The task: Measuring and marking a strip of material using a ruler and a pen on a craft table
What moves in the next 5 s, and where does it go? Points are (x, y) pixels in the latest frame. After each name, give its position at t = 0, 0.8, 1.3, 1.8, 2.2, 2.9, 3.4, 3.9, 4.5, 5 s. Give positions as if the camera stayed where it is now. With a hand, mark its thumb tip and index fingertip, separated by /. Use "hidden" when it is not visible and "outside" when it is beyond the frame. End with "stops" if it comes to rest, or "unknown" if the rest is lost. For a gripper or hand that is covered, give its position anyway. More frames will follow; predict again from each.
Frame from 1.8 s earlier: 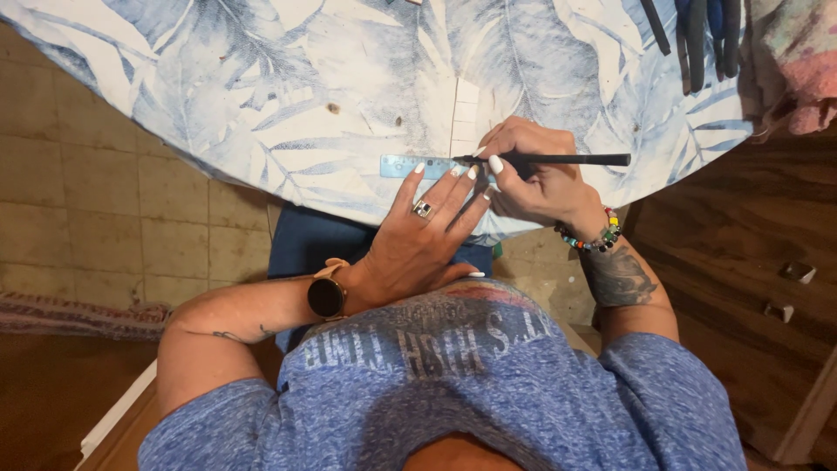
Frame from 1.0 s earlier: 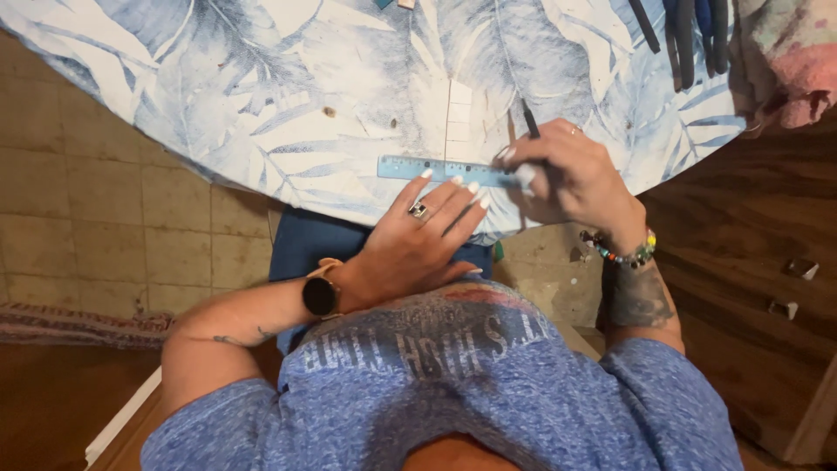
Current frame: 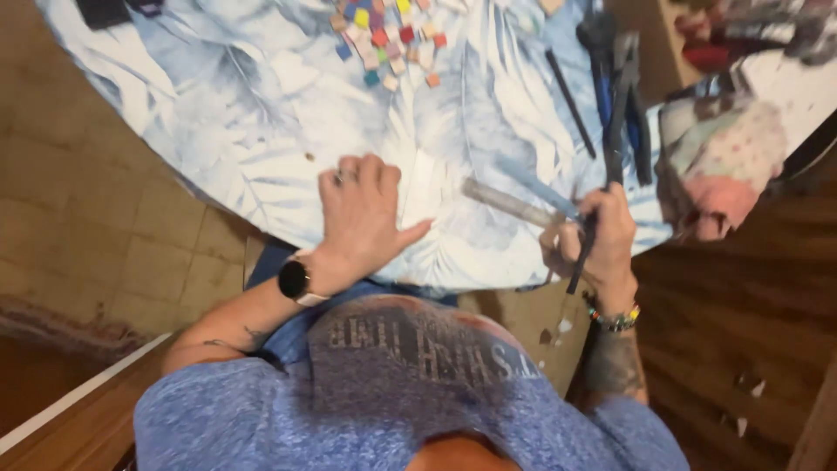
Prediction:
blue transparent ruler: (543, 191) (679, 248) (669, 212) (610, 127) (572, 114) (571, 107) (565, 92) (524, 66) (477, 96) (494, 99)
black pen: (587, 238) (672, 316) (667, 270) (612, 190) (575, 185) (573, 186) (550, 181) (470, 175) (464, 181) (481, 184)
white strip marked into squares: (421, 191) (471, 262) (468, 215) hidden hidden hidden hidden hidden hidden hidden
plain white strip: hidden outside outside outside outside hidden hidden (371, 24) (330, 87) (353, 98)
left hand: (428, 225)/(392, 179) (465, 277)/(437, 257) (448, 217)/(443, 207) (365, 95)/(302, 53) outside outside outside (419, 22)/outside (368, 48)/(372, 26) (358, 25)/(368, 18)
right hand: (574, 225)/(587, 211) (672, 287)/(684, 280) (662, 248)/(680, 237) (606, 169)/(617, 157) (573, 155)/(581, 154) (566, 157)/(576, 154) (545, 136)/(553, 146) (408, 105)/(460, 96) (389, 138)/(427, 145) (404, 138)/(446, 157)

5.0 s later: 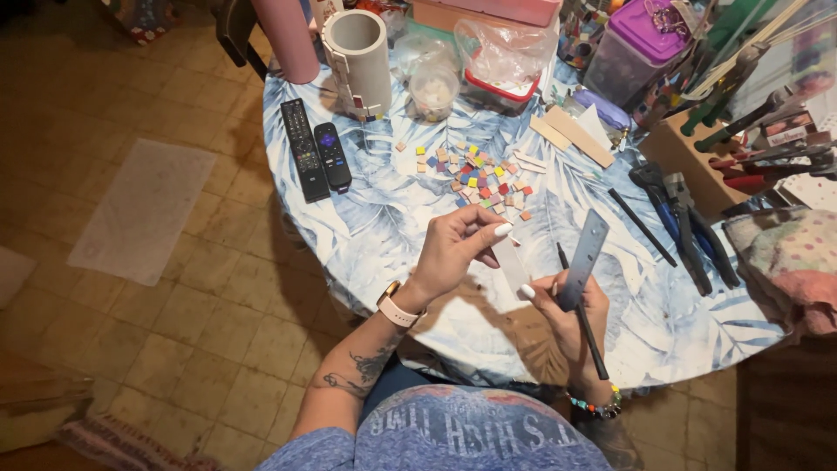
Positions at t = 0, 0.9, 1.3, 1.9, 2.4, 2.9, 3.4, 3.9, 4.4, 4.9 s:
blue transparent ruler: (582, 259) (610, 255) (539, 252) (552, 243) (553, 229) (542, 224) (494, 238) (492, 283) (546, 201) (531, 200)
black pen: (582, 314) (622, 310) (567, 290) (595, 281) (606, 273) (602, 270) (552, 283) (533, 308) (617, 266) (604, 258)
white strip marked into squares: hidden (433, 235) (404, 219) (395, 229) stops
plain white strip: (511, 266) (541, 278) (510, 269) (504, 275) stops
left hand: (502, 228)/(505, 223) (438, 252)/(425, 217) (408, 229)/(395, 198) (472, 291)/(471, 256) (473, 278)/(480, 265) (485, 288)/(494, 263) (504, 245)/(502, 265) (497, 297)/(489, 291) (482, 264)/(489, 255) (484, 277)/(495, 270)
right hand: (523, 285)/(554, 296) (565, 287)/(588, 291) (536, 284)/(551, 281) (557, 269)/(575, 260) (567, 255)/(586, 237) (562, 249)/(583, 234) (513, 270)/(524, 252) (503, 296)/(507, 291) (585, 229)/(606, 230) (570, 221)/(587, 226)

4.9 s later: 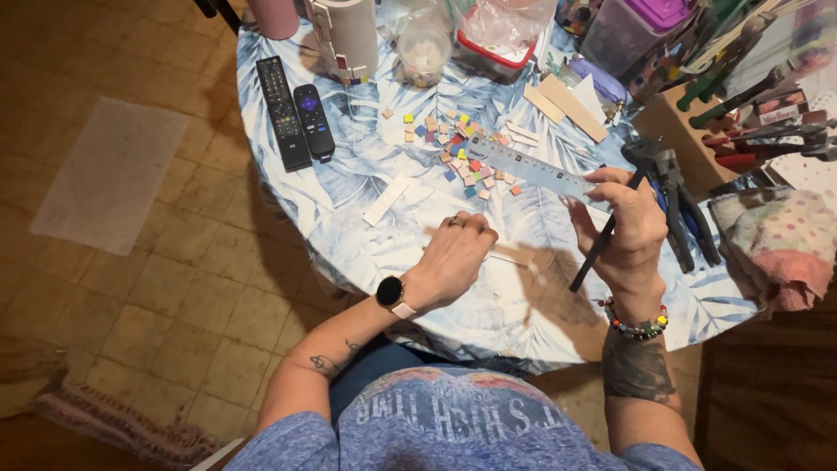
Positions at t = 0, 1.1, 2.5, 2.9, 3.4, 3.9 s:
blue transparent ruler: (534, 170) (504, 241) (565, 237) (562, 247) (548, 248) (514, 264)
black pen: (607, 232) (542, 269) (622, 280) (617, 281) (605, 275) (576, 274)
left hand: (478, 250)/(489, 242) (502, 241)/(500, 226) (477, 260)/(501, 250) (472, 265)/(494, 255) (493, 303)/(508, 291) (484, 308)/(497, 290)
right hand: (573, 193)/(591, 198) (503, 251)/(504, 221) (582, 266)/(589, 237) (575, 270)/(585, 247) (565, 268)/(578, 246) (538, 276)/(549, 249)

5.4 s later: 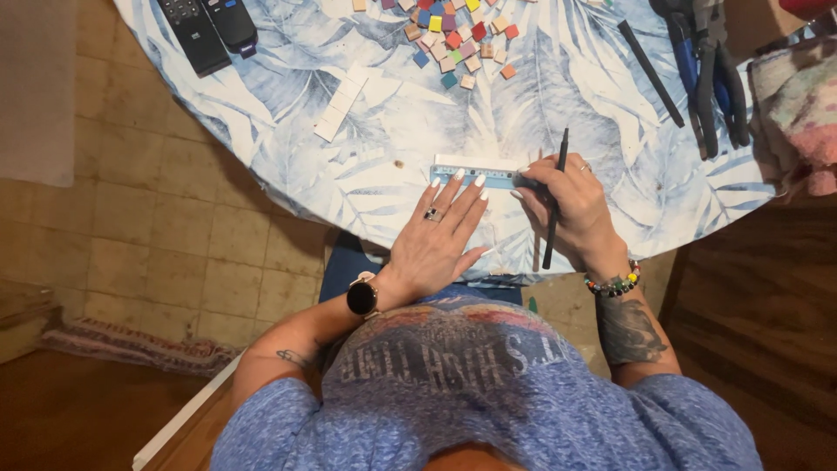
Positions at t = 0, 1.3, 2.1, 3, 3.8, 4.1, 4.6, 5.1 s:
black pen: (556, 199) (538, 139) (523, 154) (522, 151) (537, 149) (536, 151) (556, 147) (563, 158)
left hand: (489, 248)/(487, 199) (487, 248)/(487, 198) (486, 250)/(487, 210) (487, 250)/(485, 217) stops
right hand: (518, 186)/(524, 176) (481, 158)/(476, 146) (477, 158)/(476, 157) (477, 160)/(477, 161) (493, 160)/(495, 160) (494, 160)/(495, 161) (510, 154)/(511, 162) (520, 163)/(517, 166)

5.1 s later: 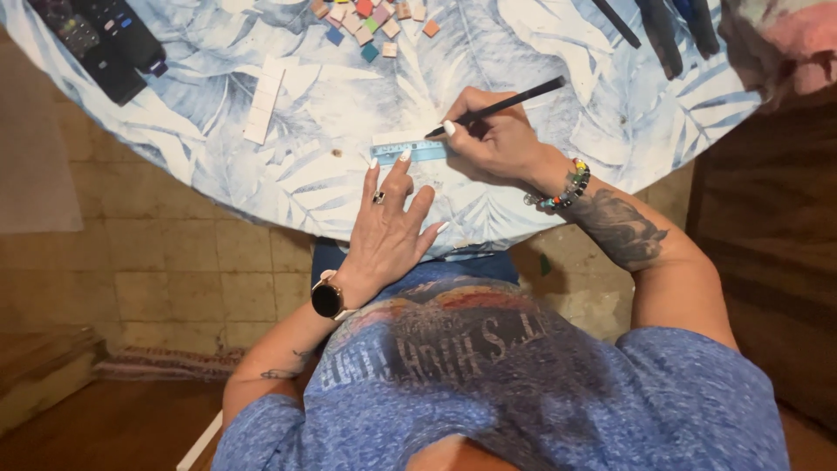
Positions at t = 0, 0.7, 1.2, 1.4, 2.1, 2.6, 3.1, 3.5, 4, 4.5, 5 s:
black pen: (496, 109) (493, 111) (493, 111) (492, 112) (491, 112) (511, 102) (508, 105) (526, 100) (526, 102) (526, 103) (507, 148)
right hand: (449, 124)/(450, 128) (454, 130)/(451, 131) (453, 128)/(451, 131) (451, 131)/(448, 131) (448, 133)/(448, 133) (470, 123)/(470, 125) (466, 127)/(466, 129) (480, 119)/(481, 122) (478, 121)/(482, 125) (482, 121)/(483, 126) (483, 157)/(495, 141)

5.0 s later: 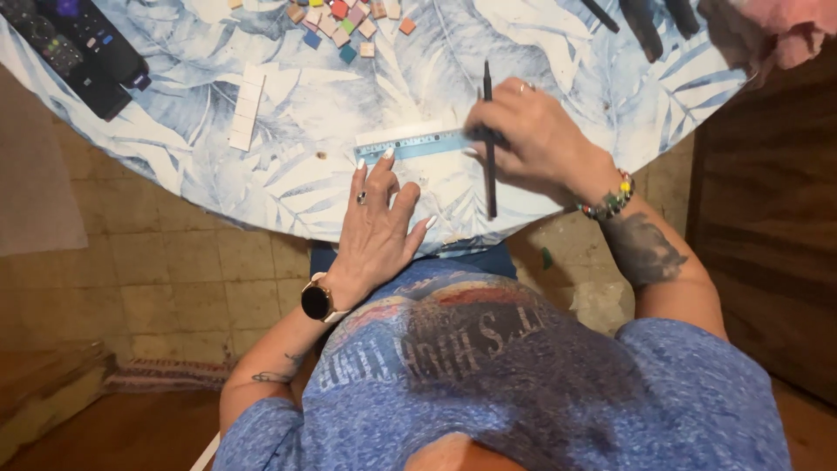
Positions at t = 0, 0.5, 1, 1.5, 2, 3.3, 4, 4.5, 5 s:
blue transparent ruler: (434, 143) (509, 65) (464, 95) (418, 96) (384, 135) (374, 133) (368, 133) stops
black pen: (489, 139) (575, 126) (548, 110) (497, 94) (432, 120) (429, 39) (406, 48) (415, 109) (419, 110)
plain white strip: (402, 135) (391, 147) (377, 142) (394, 164) stops
left hand: (427, 218)/(413, 193) (398, 168)/(376, 134) (380, 167)/(366, 175) (350, 170)/(333, 148) (326, 149)/(341, 138) (286, 147)/(309, 139) (408, 227)/(377, 160) stops
right hand: (466, 149)/(477, 133) (561, 95)/(582, 78) (511, 115)/(529, 92) (462, 112)/(484, 76) (399, 137)/(416, 114) (390, 30)/(406, 30) (368, 42)/(381, 44) (397, 128)/(399, 106) (399, 126)/(403, 107)

